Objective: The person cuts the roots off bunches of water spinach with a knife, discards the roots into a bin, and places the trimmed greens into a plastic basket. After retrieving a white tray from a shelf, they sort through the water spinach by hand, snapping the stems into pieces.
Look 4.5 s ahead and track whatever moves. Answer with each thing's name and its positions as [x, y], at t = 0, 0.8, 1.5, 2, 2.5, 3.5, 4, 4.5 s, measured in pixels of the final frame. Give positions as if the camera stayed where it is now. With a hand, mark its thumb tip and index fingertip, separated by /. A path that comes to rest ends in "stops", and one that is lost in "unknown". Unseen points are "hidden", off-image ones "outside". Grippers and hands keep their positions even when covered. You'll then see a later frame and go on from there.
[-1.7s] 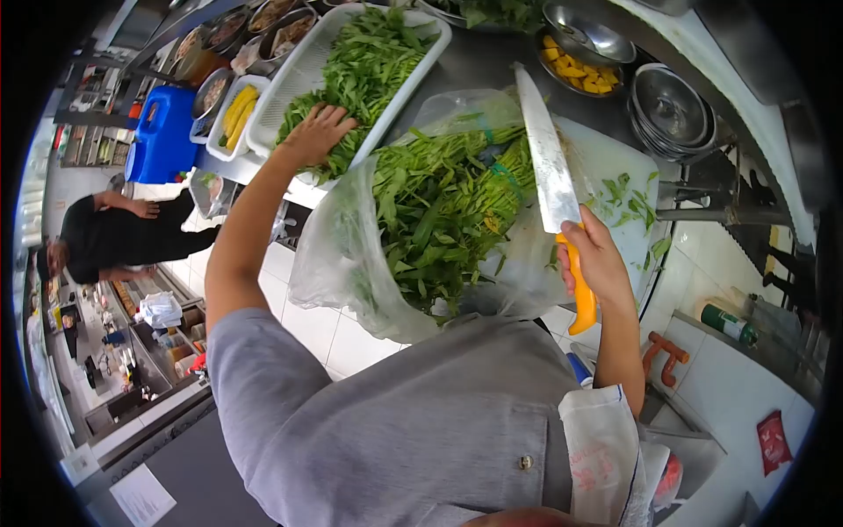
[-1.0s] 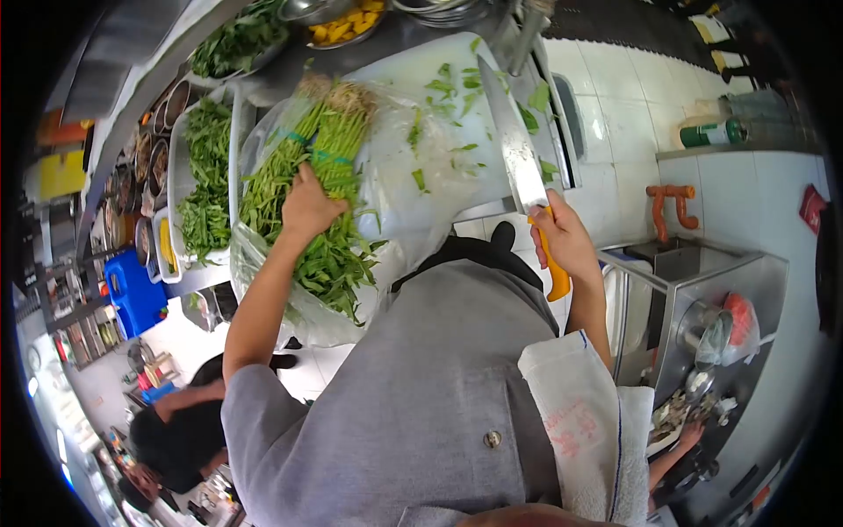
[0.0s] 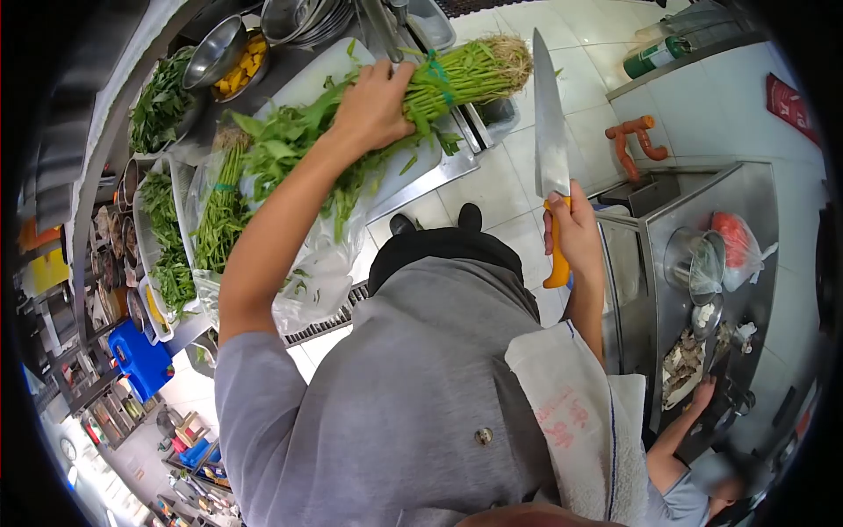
chef's knife with orange handle: [552, 158] [410, 151] [407, 152] [410, 150] [406, 146] [391, 104] [406, 121] [438, 186]
bunch of water spinach: [382, 108] [342, 132] [348, 137] [336, 142] [351, 146] [338, 161] stops
left hand: [407, 122]/[410, 68] [297, 104]/[286, 76] [367, 149]/[340, 114] [343, 111]/[327, 83] [374, 151]/[344, 118] [368, 154]/[337, 116] [366, 153]/[336, 117] [360, 159]/[332, 119]
right hand: [552, 193]/[551, 203] [440, 203]/[451, 199] [440, 213]/[451, 210] [444, 206]/[453, 200] [441, 201]/[449, 195] [405, 142]/[408, 135] [436, 163]/[438, 157] [458, 199]/[456, 208]

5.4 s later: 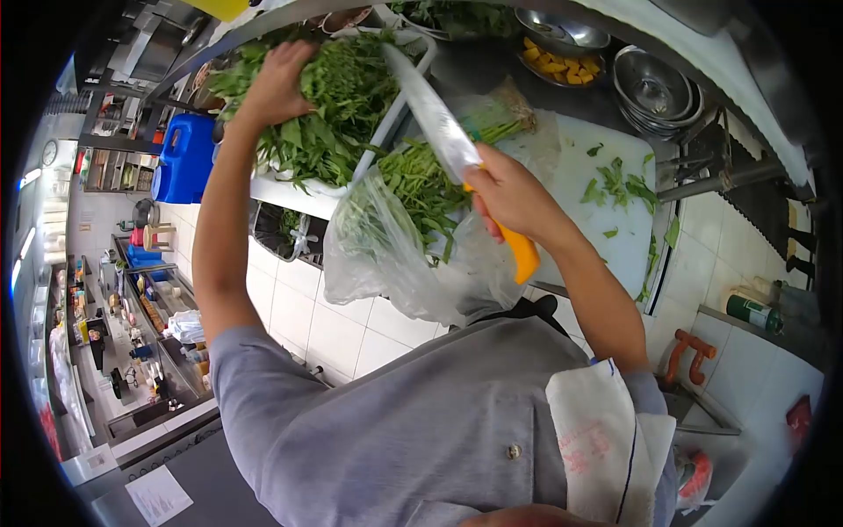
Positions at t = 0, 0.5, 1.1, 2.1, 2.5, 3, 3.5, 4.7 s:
chef's knife with orange handle: [454, 152] [618, 229] [597, 282] [587, 199] [584, 206] [635, 354] [657, 351] [659, 266]
bunch of water spinach: [316, 99] [355, 101] [359, 105] hidden hidden hidden hidden hidden
bunch of water spinach: [428, 178] [428, 178] [434, 152] [434, 162] [478, 166] [646, 228] [659, 243] [606, 203]
left hand: [308, 98]/[312, 45] [338, 123]/[369, 65] [446, 158]/[438, 120] [419, 176]/[434, 127] [464, 181]/[498, 116] [660, 231]/[693, 207] [651, 239]/[689, 190] [597, 222]/[629, 156]
right hand: [467, 172]/[475, 183] [615, 264]/[613, 273] [602, 315]/[609, 318] [596, 217]/[591, 214] [589, 227]/[586, 221] [628, 383]/[626, 391] [644, 381]/[642, 386] [652, 293]/[655, 294]

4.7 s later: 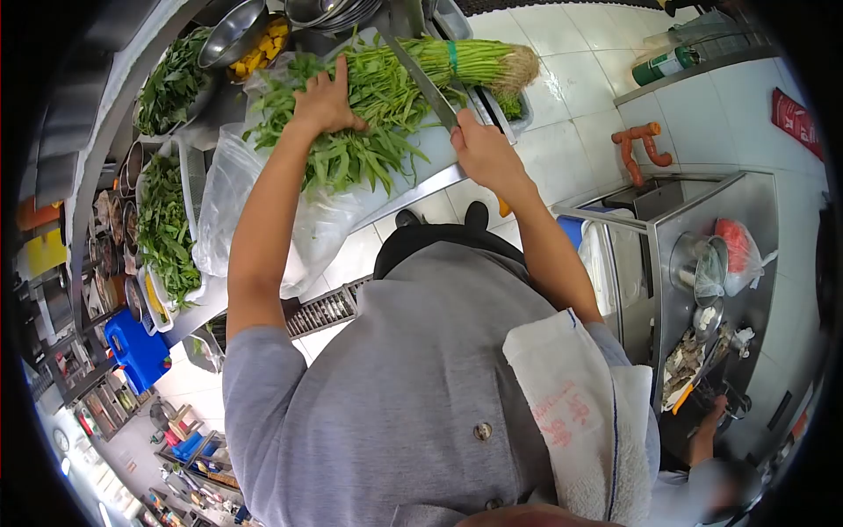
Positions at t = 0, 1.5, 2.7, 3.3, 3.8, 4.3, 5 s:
chef's knife with orange handle: [437, 103] [413, 121] [400, 93] [451, 88] [452, 94] [479, 176] [265, 169]
bunch of water spinach: [369, 105] [374, 124] [362, 127] [354, 143] [352, 146] [355, 137] [198, 183]
left hand: [364, 129]/[340, 58] [386, 131]/[347, 91] [379, 135]/[343, 98] [374, 134]/[337, 101] [374, 134]/[337, 104] [372, 133]/[337, 95] [180, 186]/[146, 169]
right hand: [457, 130]/[465, 127] [446, 169]/[455, 160] [427, 133]/[432, 128] [474, 133]/[480, 127] [478, 142]/[485, 136] [498, 192]/[497, 205] [266, 169]/[274, 182]

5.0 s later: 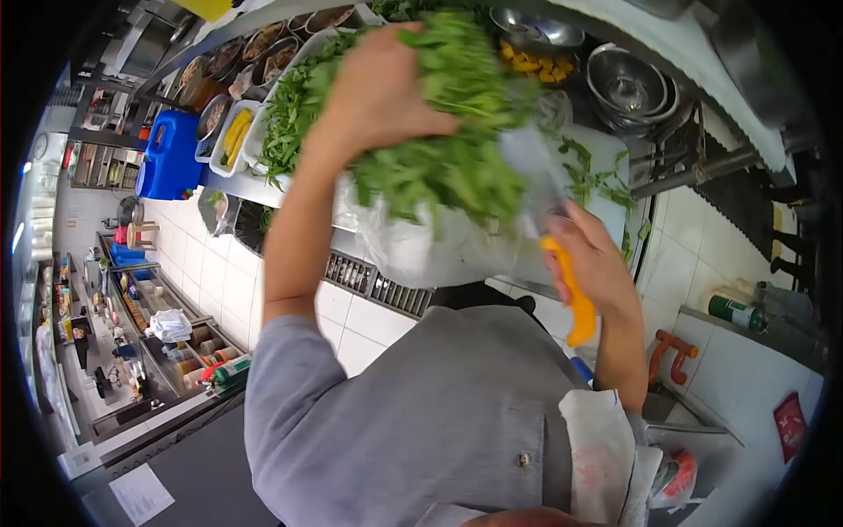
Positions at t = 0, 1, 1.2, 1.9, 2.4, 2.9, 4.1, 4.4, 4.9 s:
chef's knife with orange handle: [551, 217] [593, 258] [627, 267] [597, 280] [627, 334] [644, 384] [677, 319] [663, 321] [680, 292]
bunch of water spinach: [441, 125] [336, 90] stops
clear plastic bag: [421, 237] [421, 237] [421, 237] [544, 223] [583, 236] [710, 277] [633, 153] [604, 155] [627, 159]
left hand: [447, 119]/[422, 58] [342, 57]/[365, 24] [348, 102]/[350, 44] [529, 188]/[573, 137] [588, 185]/[597, 177] [726, 233]/[733, 226] [631, 166]/[624, 160] [610, 180]/[605, 179] [670, 171]/[668, 170]
right hand: [555, 222]/[542, 231] [588, 291]/[586, 302] [611, 303]/[616, 301] [593, 306]/[593, 305] [613, 362]/[608, 365] [631, 402]/[625, 400] [678, 342]/[676, 346] [664, 344]/[662, 347] [681, 318]/[681, 312]

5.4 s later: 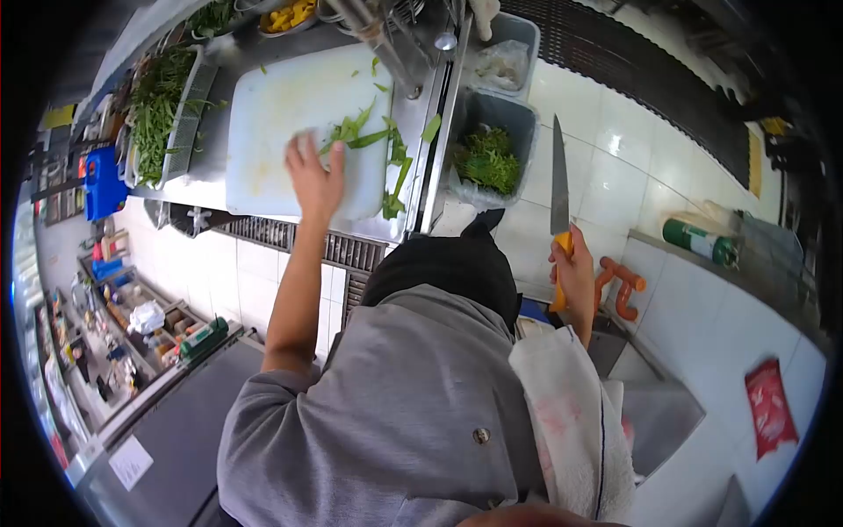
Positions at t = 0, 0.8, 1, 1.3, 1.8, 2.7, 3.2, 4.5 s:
chef's knife with orange handle: [560, 204] [512, 264] [509, 255] [521, 237] [563, 245] [526, 217] [490, 188] hidden
left hand: [341, 151]/[317, 134] [397, 122]/[398, 98] [423, 181]/[414, 145] [449, 191]/[418, 150] [458, 121]/[444, 129] [395, 161]/[403, 140] [405, 184]/[408, 175] [411, 188]/[413, 175]
right hand: [554, 245]/[564, 225] [498, 307]/[517, 282] [501, 295]/[516, 268] [515, 278]/[530, 250] [552, 282]/[565, 260] [530, 245]/[531, 226] [504, 190]/[500, 187] [518, 191]/[515, 189]

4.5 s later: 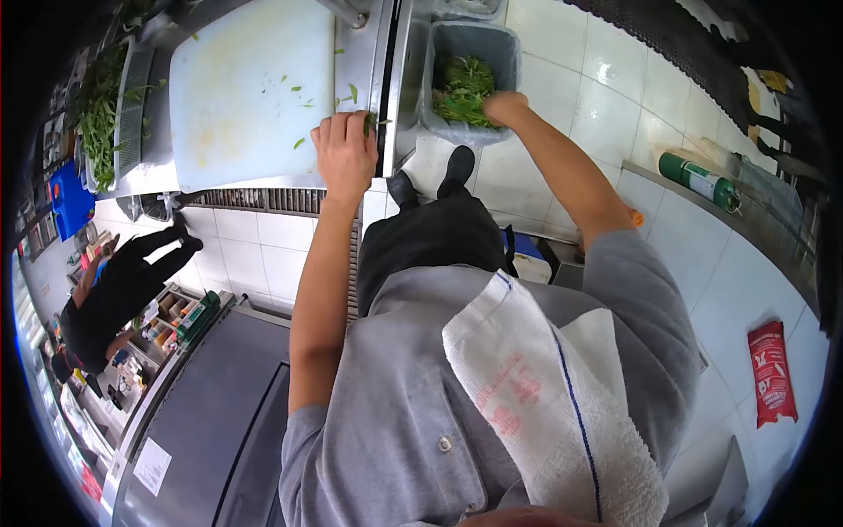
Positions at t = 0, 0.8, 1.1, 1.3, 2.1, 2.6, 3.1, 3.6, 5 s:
chef's knife with orange handle: hidden [478, 116] [484, 120] [487, 123] [517, 143] [504, 138] [405, 171] [214, 223] [83, 264]
left hand: [366, 127]/[365, 112] [368, 124]/[368, 110] [367, 124]/[366, 111] [366, 125]/[365, 111] [447, 83]/[449, 72] [359, 110]/[356, 110] [229, 224]/[225, 217] [175, 277]/[171, 273] [157, 307]/[159, 308]
right hand: [498, 120]/[495, 117] [483, 126]/[481, 123] [485, 103]/[486, 104] [482, 118]/[482, 119] [505, 135]/[502, 129] [512, 162]/[515, 140] [419, 223]/[423, 199] [230, 246]/[222, 213] [84, 269]/[84, 262]

